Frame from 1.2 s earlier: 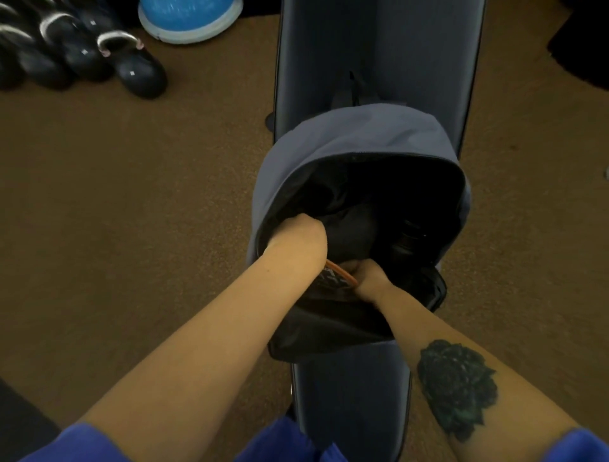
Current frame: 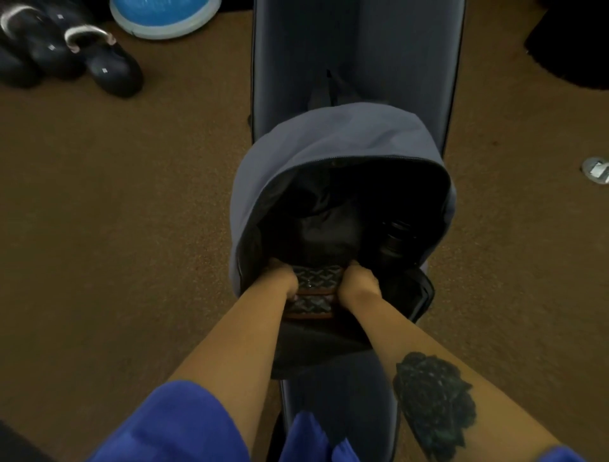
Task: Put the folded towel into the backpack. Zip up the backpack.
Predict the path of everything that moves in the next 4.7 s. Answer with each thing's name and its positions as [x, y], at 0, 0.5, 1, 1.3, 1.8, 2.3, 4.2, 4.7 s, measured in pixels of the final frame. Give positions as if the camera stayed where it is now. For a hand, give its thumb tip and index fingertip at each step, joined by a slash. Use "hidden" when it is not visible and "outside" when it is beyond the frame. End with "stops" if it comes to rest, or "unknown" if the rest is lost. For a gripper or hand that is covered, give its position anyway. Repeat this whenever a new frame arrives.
gray-blue JanSport backpack: [341, 238] [341, 238] [341, 238] [344, 257] [340, 262] [343, 263] [323, 253] [322, 253]
left hand: [295, 295]/[275, 267] [293, 289]/[275, 255] [308, 268]/[307, 250] [292, 297]/[249, 284] [274, 315]/[251, 323] [241, 304]/[216, 293] [234, 277]/[245, 279] [236, 280]/[246, 287]
right hand: [346, 282]/[350, 269] [350, 277]/[357, 255] [374, 273]/[376, 265] [430, 288]/[454, 273] [417, 316]/[430, 316] [462, 276]/[469, 253] [330, 188]/[344, 187] [322, 192]/[337, 188]

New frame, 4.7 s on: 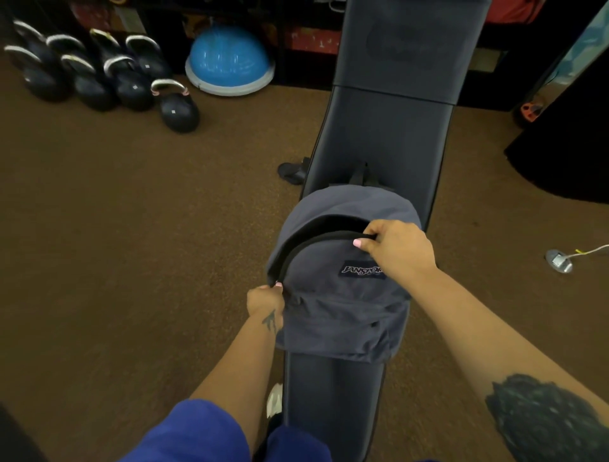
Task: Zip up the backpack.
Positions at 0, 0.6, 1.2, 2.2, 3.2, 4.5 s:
gray-blue JanSport backpack: [344, 273] [348, 273] [351, 267] [354, 275] [360, 274] [359, 274]
left hand: [279, 285]/[282, 292] [278, 267]/[256, 261] [278, 280]/[272, 271] [288, 278]/[278, 278] [326, 227]/[319, 224] [391, 222]/[382, 218]
right hand: [355, 236]/[362, 236] [283, 279]/[282, 270] [278, 257]/[282, 257] [344, 219]/[345, 230] [417, 228]/[413, 238] [424, 289]/[420, 300]

